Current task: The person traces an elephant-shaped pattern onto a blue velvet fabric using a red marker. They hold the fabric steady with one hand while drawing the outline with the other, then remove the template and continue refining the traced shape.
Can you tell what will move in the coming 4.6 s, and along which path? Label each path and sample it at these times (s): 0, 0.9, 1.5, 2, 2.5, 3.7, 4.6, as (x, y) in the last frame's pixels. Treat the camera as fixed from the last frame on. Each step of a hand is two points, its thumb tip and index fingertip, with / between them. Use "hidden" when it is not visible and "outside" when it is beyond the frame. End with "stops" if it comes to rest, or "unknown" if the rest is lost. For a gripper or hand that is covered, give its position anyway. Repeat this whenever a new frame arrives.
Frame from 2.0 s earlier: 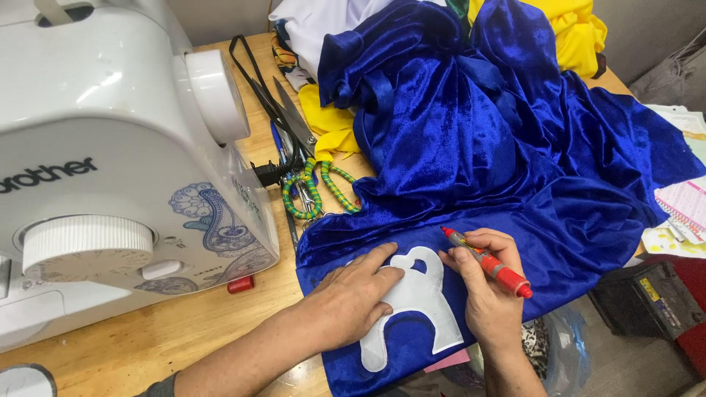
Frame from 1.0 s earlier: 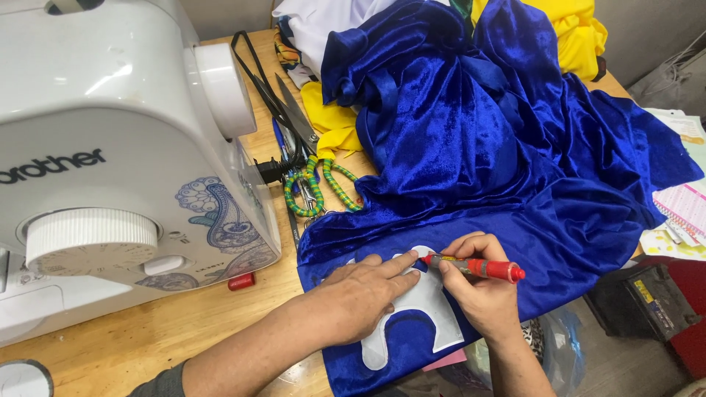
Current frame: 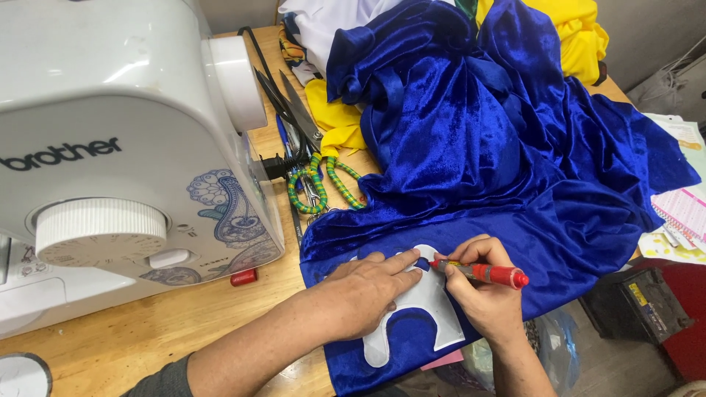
red marker: (481, 272) (480, 269) (483, 268) (478, 267) (483, 272) (486, 267) (544, 300)
gray cat-shaped template: (414, 297) (414, 297) (414, 297) (414, 297) (414, 297) (410, 291) (390, 387)
left hand: (388, 303)/(421, 276) (389, 304)/(421, 276) (389, 304)/(421, 275) (391, 304)/(421, 276) (390, 304)/(421, 276) (393, 308)/(415, 247) (378, 346)/(372, 350)
right hand: (449, 265)/(464, 267) (448, 263)/(463, 263) (451, 262)/(466, 261) (446, 263)/(462, 259) (452, 266)/(466, 269) (448, 274)/(466, 245) (515, 301)/(530, 269)

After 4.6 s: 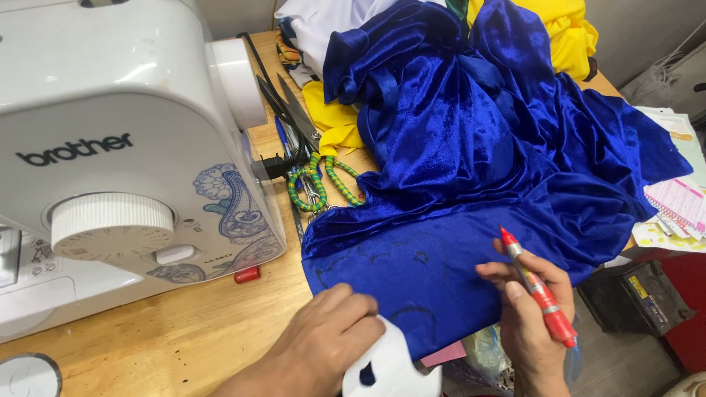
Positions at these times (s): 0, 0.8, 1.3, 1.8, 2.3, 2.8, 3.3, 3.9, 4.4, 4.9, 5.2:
red marker: (537, 288) (526, 276) (515, 274) (482, 269) (479, 262) (486, 270) (499, 272) (489, 270) (451, 268) (463, 263) (454, 270)
gray cat-shaped template: (388, 373) (201, 341) (233, 320) (188, 357) stops
left hand: (376, 334)/(370, 339) (182, 339)/(188, 318) (243, 346)/(227, 319) (371, 372)/(367, 334) (358, 387)/(352, 357) (366, 387)/(361, 357) (398, 362)/(388, 314) (401, 348)/(384, 290) (399, 343)/(385, 289) (392, 344)/(380, 294) (397, 342)/(384, 279)
right hand: (509, 290)/(523, 258) (505, 272)/(510, 244) (495, 266)/(499, 238) (464, 265)/(464, 239) (465, 263)/(465, 236) (466, 264)/(472, 238) (483, 263)/(486, 248) (472, 260)/(472, 251) (433, 263)/(435, 256) (444, 256)/(449, 249) (435, 265)/(440, 258)

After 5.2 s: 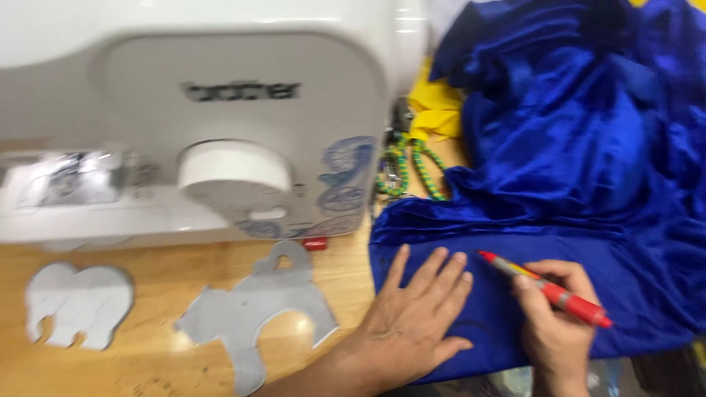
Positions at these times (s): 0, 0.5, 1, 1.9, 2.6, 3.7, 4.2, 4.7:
red marker: (545, 288) (532, 292) (534, 289) (531, 288) (623, 305) (543, 332) (595, 335) (508, 343)
left hand: (469, 345)/(470, 278) (470, 343)/(466, 275) (470, 344)/(467, 276) (472, 346)/(469, 277) (472, 347)/(470, 278) (474, 344)/(468, 287) (331, 337)/(323, 296) (443, 313)/(456, 278)
right hand: (524, 277)/(531, 271) (508, 282)/(514, 275) (511, 278)/(518, 272) (507, 277)/(515, 271) (605, 285)/(613, 285) (525, 330)/(537, 315) (580, 327)/(598, 319) (488, 334)/(504, 323)

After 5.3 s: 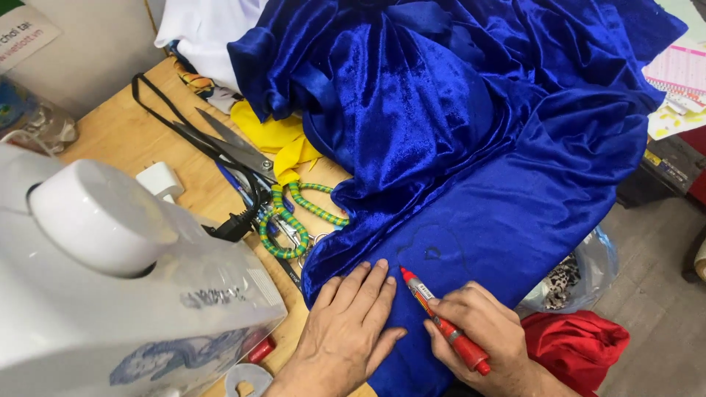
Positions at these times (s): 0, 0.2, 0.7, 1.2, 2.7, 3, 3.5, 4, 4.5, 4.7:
red marker: (445, 320) (442, 317) (455, 323) (456, 321) (484, 341) (484, 340) (439, 323) (451, 325) (444, 326) (458, 323)
left hand: (405, 330)/(394, 282) (405, 328)/(396, 281) (405, 330)/(396, 282) (404, 331)/(397, 283) (395, 316)/(378, 289) (390, 319)/(377, 312) (408, 343)/(401, 292) stops
right hand: (424, 322)/(428, 308) (421, 319)/(428, 307) (435, 322)/(443, 315) (436, 320)/(443, 312) (462, 338)/(472, 326) (462, 338)/(474, 326) (421, 322)/(428, 309) (431, 322)/(439, 314) (426, 325)/(432, 314) (439, 318)/(448, 314)

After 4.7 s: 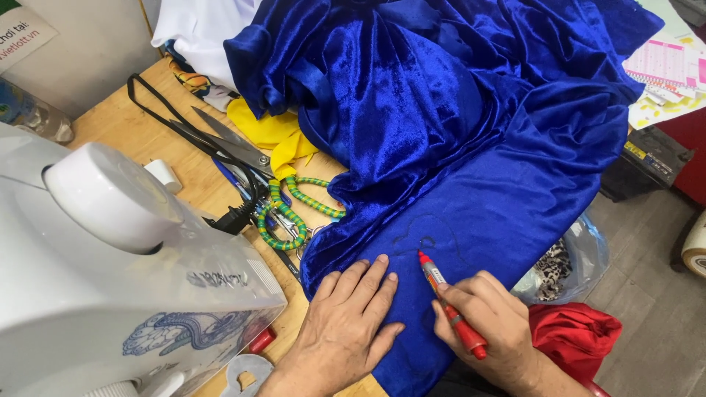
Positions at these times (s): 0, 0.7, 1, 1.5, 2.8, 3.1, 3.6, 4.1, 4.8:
red marker: (451, 304) (468, 292) (464, 294) (444, 316) (460, 303) (472, 306) (480, 308) (488, 311) (504, 321)
left hand: (404, 326)/(395, 278) (445, 342)/(441, 317) (443, 364)/(436, 356) (423, 339)/(402, 277) (425, 332)/(395, 275) stops
right hand: (432, 300)/(441, 296) (452, 284)/(458, 278) (448, 289)/(459, 279) (424, 317)/(431, 307) (441, 298)/(449, 291) (452, 299)/(461, 294) (458, 303)/(471, 296) (466, 306)/(478, 299) (481, 314)/(496, 306)

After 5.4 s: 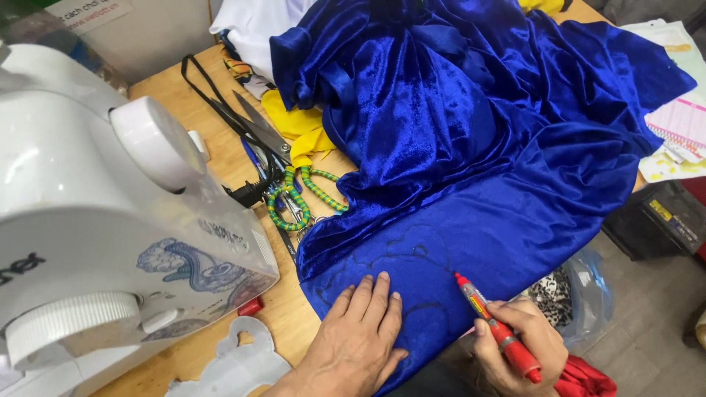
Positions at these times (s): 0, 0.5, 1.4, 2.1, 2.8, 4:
red marker: (498, 328) (529, 279) (524, 223) stops
left hand: (406, 355)/(399, 296) (396, 389)/(390, 343) (376, 391)/(372, 367) outside/(365, 380) outside/(361, 386) outside/(361, 384)
right hand: (476, 320)/(491, 310) (515, 278)/(524, 263) (522, 219)/(523, 216) stops

